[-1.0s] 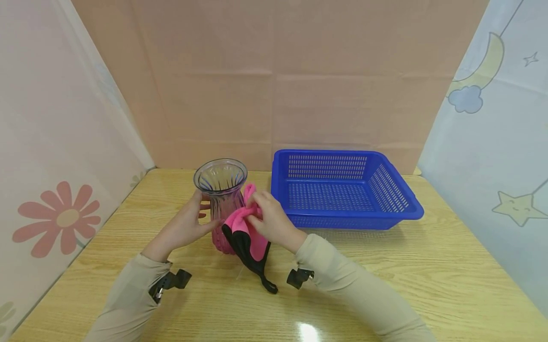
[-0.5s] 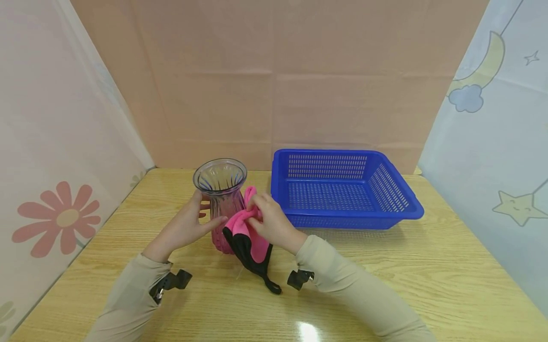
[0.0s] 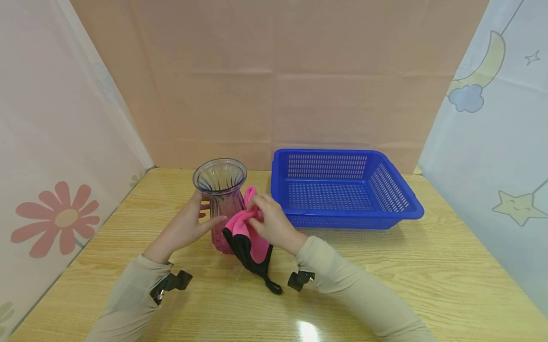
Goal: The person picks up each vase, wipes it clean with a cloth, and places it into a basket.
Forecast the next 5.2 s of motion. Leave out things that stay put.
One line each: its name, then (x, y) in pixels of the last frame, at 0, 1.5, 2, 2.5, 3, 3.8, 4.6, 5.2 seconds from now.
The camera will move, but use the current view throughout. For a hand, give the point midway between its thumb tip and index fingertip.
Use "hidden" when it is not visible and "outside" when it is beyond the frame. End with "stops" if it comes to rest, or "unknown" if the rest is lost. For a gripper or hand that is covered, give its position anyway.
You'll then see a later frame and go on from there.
pink and black cloth: (247, 237) (242, 221) (243, 213) (242, 214) (242, 219) (242, 226) (245, 234) (246, 237)
right hand: (250, 218) (248, 199) (253, 191) (252, 191) (247, 198) (245, 206) (250, 213) (250, 217)

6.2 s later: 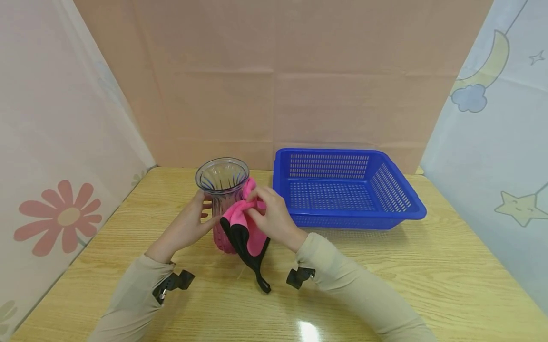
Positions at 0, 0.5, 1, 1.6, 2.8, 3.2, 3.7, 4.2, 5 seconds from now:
pink and black cloth: (246, 230) (245, 224) (244, 220) (246, 214) (246, 214) (246, 216) (244, 219) (244, 222) (247, 229)
right hand: (250, 207) (249, 203) (251, 198) (255, 191) (255, 192) (253, 194) (250, 197) (248, 201) (250, 207)

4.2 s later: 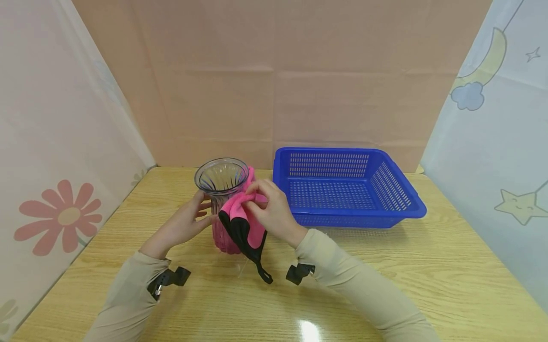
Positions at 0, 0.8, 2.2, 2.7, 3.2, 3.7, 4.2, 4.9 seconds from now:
pink and black cloth: (244, 221) (247, 228) (251, 236) (253, 239) (254, 240) (250, 234) (247, 225) (246, 218)
right hand: (248, 200) (250, 206) (255, 216) (255, 218) (256, 220) (254, 213) (250, 204) (252, 195)

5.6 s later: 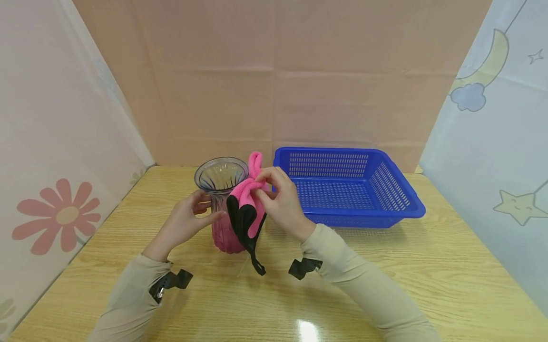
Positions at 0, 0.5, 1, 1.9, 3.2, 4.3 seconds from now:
pink and black cloth: (247, 209) (247, 210) (246, 217) (247, 228) (254, 240) (247, 225)
right hand: (256, 187) (256, 189) (251, 195) (250, 208) (255, 221) (250, 202)

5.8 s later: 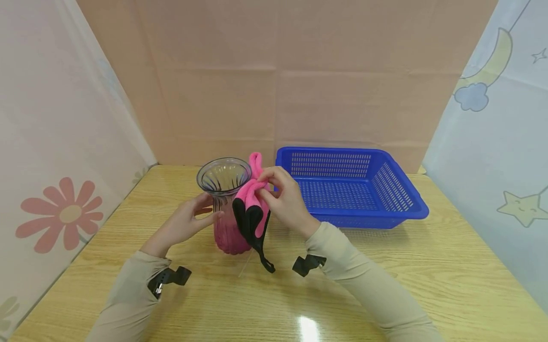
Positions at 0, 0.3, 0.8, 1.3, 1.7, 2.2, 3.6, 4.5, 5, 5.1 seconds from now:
pink and black cloth: (253, 209) (253, 209) (250, 215) (249, 219) (249, 223) (251, 228) (256, 237) (259, 241) (255, 235) (254, 234)
right hand: (260, 187) (260, 188) (255, 193) (252, 198) (252, 203) (253, 208) (258, 217) (259, 220) (257, 214) (256, 213)

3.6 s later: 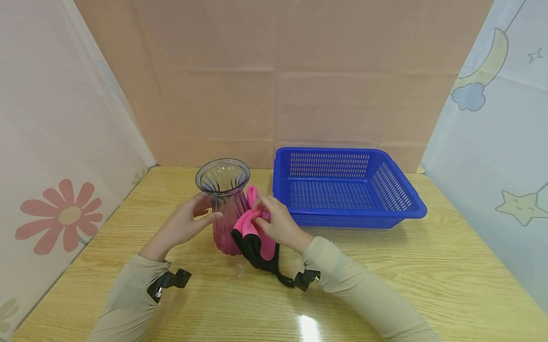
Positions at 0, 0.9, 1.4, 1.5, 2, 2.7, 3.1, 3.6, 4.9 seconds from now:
pink and black cloth: (255, 237) (259, 241) (254, 236) (253, 235) (250, 230) (248, 218) (250, 211) (247, 217) (251, 230)
right hand: (257, 217) (258, 220) (256, 215) (255, 214) (253, 209) (255, 197) (259, 190) (253, 195) (253, 210)

